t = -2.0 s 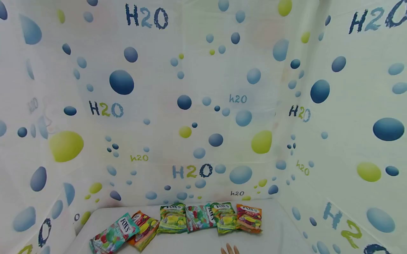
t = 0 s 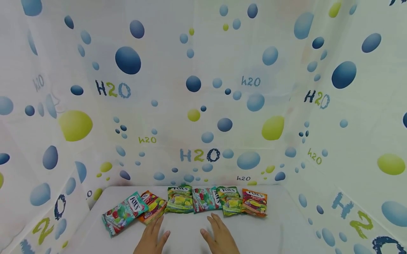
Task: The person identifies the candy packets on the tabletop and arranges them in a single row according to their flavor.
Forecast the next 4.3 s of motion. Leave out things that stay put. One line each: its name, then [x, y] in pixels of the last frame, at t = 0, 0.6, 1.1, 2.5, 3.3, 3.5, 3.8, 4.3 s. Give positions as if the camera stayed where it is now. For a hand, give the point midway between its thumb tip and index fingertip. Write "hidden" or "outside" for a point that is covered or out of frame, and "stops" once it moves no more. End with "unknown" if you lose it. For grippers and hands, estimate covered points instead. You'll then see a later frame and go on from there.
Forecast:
left hand: [163, 223] [165, 217] [165, 215] [165, 211] stops
right hand: [199, 222] [193, 218] [191, 215] [185, 210] [184, 207] [183, 207] [182, 206] [182, 202]

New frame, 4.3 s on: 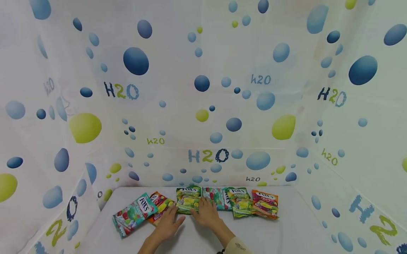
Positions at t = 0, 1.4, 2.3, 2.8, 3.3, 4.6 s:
green Fox's candy packet: [188, 200] [187, 199] [189, 198] [187, 196] [186, 197] [174, 204]
left hand: [176, 212] [177, 209] [175, 204] [169, 200] [167, 201] [153, 208]
right hand: [191, 204] [195, 202] [196, 198] [193, 197] [191, 197] [181, 204]

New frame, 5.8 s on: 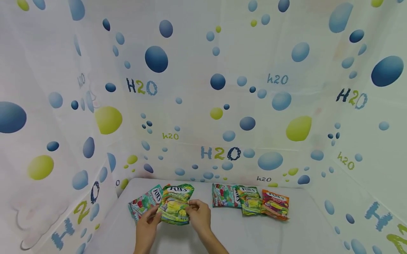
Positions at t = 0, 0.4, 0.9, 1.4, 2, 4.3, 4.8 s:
green Fox's candy packet: [176, 204] [171, 208] [165, 213] [157, 219] [146, 227] [140, 239] [146, 238]
left hand: [155, 208] [150, 212] [143, 218] [135, 225] [126, 234] unknown
right hand: [182, 206] [177, 209] [171, 216] [164, 223] [156, 231] [150, 240] [150, 240]

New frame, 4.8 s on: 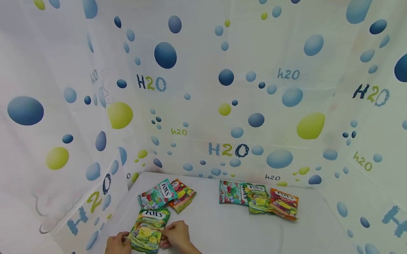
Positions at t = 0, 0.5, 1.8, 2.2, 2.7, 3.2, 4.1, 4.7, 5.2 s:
green Fox's candy packet: [149, 229] [159, 220] stops
right hand: [158, 232] [163, 228] [181, 214] [191, 212] [205, 211] [217, 211] [244, 209] [254, 209] [258, 209]

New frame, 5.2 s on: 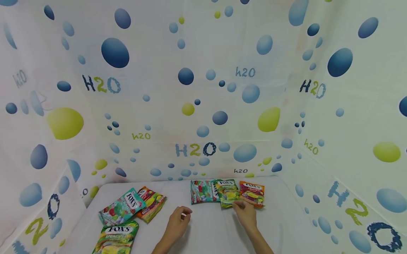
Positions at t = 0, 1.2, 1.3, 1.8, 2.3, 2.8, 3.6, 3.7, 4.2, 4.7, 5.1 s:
left hand: [186, 214] [209, 210] [210, 210] [215, 206] [218, 206] [218, 206] [216, 206] [216, 205] [216, 204] [211, 201] [208, 201]
right hand: [229, 203] [231, 199] [230, 198] [230, 195] [232, 192] [233, 193] [233, 190] [233, 190] [232, 190] [230, 189] [228, 187]

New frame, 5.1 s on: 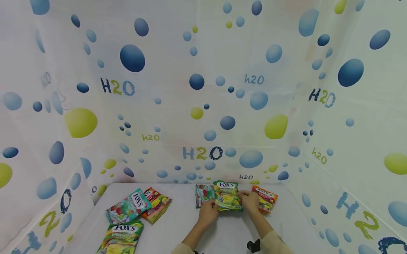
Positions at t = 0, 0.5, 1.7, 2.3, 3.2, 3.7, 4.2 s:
green Fox's candy packet: [228, 195] [225, 194] [215, 200] [207, 201] [198, 210] [189, 215] [176, 222]
left hand: [213, 205] [209, 202] [196, 206] [187, 208] [176, 217] [166, 224] [154, 234]
right hand: [233, 193] [231, 192] [222, 197] [216, 198] [206, 207] [198, 211] [185, 217]

